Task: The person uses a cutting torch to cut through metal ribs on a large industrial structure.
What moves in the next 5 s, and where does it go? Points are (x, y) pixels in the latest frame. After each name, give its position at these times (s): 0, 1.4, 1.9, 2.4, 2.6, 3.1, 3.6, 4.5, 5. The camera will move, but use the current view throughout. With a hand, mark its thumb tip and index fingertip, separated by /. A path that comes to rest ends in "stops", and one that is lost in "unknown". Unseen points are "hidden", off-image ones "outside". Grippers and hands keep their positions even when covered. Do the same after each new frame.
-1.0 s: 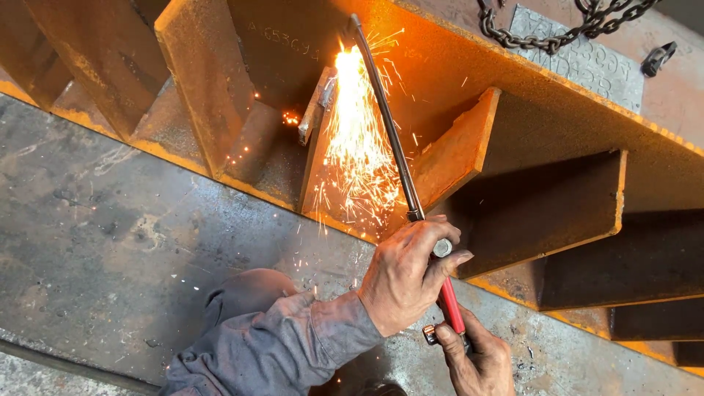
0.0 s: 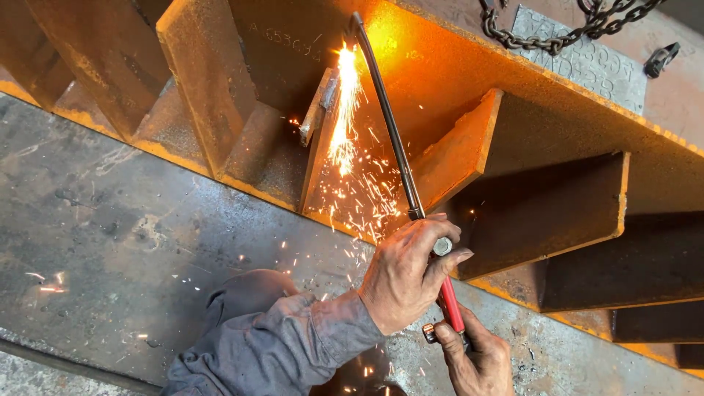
cutting torch with red handle: (415, 207) (416, 206) (417, 205) (417, 205) (417, 204) (416, 204) (417, 202) (422, 202) (434, 214)
left hand: (467, 258)/(451, 237) (466, 256)/(450, 236) (466, 256)/(450, 236) (467, 256)/(452, 233) (466, 255)/(450, 235) (465, 254)/(450, 233) (465, 255)/(451, 236) (471, 254)/(456, 234) (482, 268)/(474, 246)

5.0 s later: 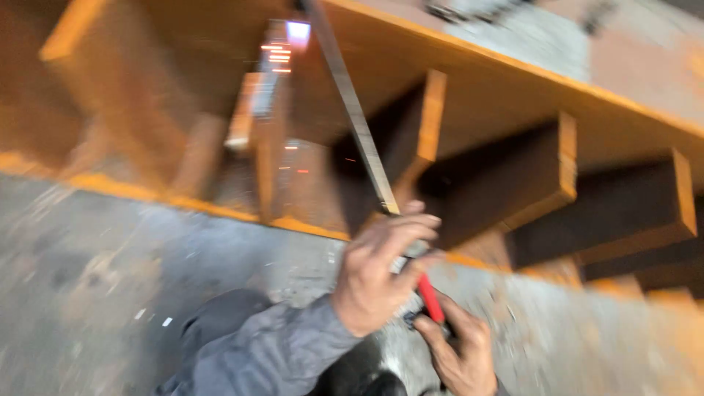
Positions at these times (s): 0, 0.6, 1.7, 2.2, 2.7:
cutting torch with red handle: (391, 205) (471, 206) outside outside outside
left hand: (437, 254)/(426, 234) (510, 274)/(502, 233) outside outside outside
right hand: (420, 315)/(431, 286) (484, 331)/(491, 295) (578, 322)/(596, 313) unknown

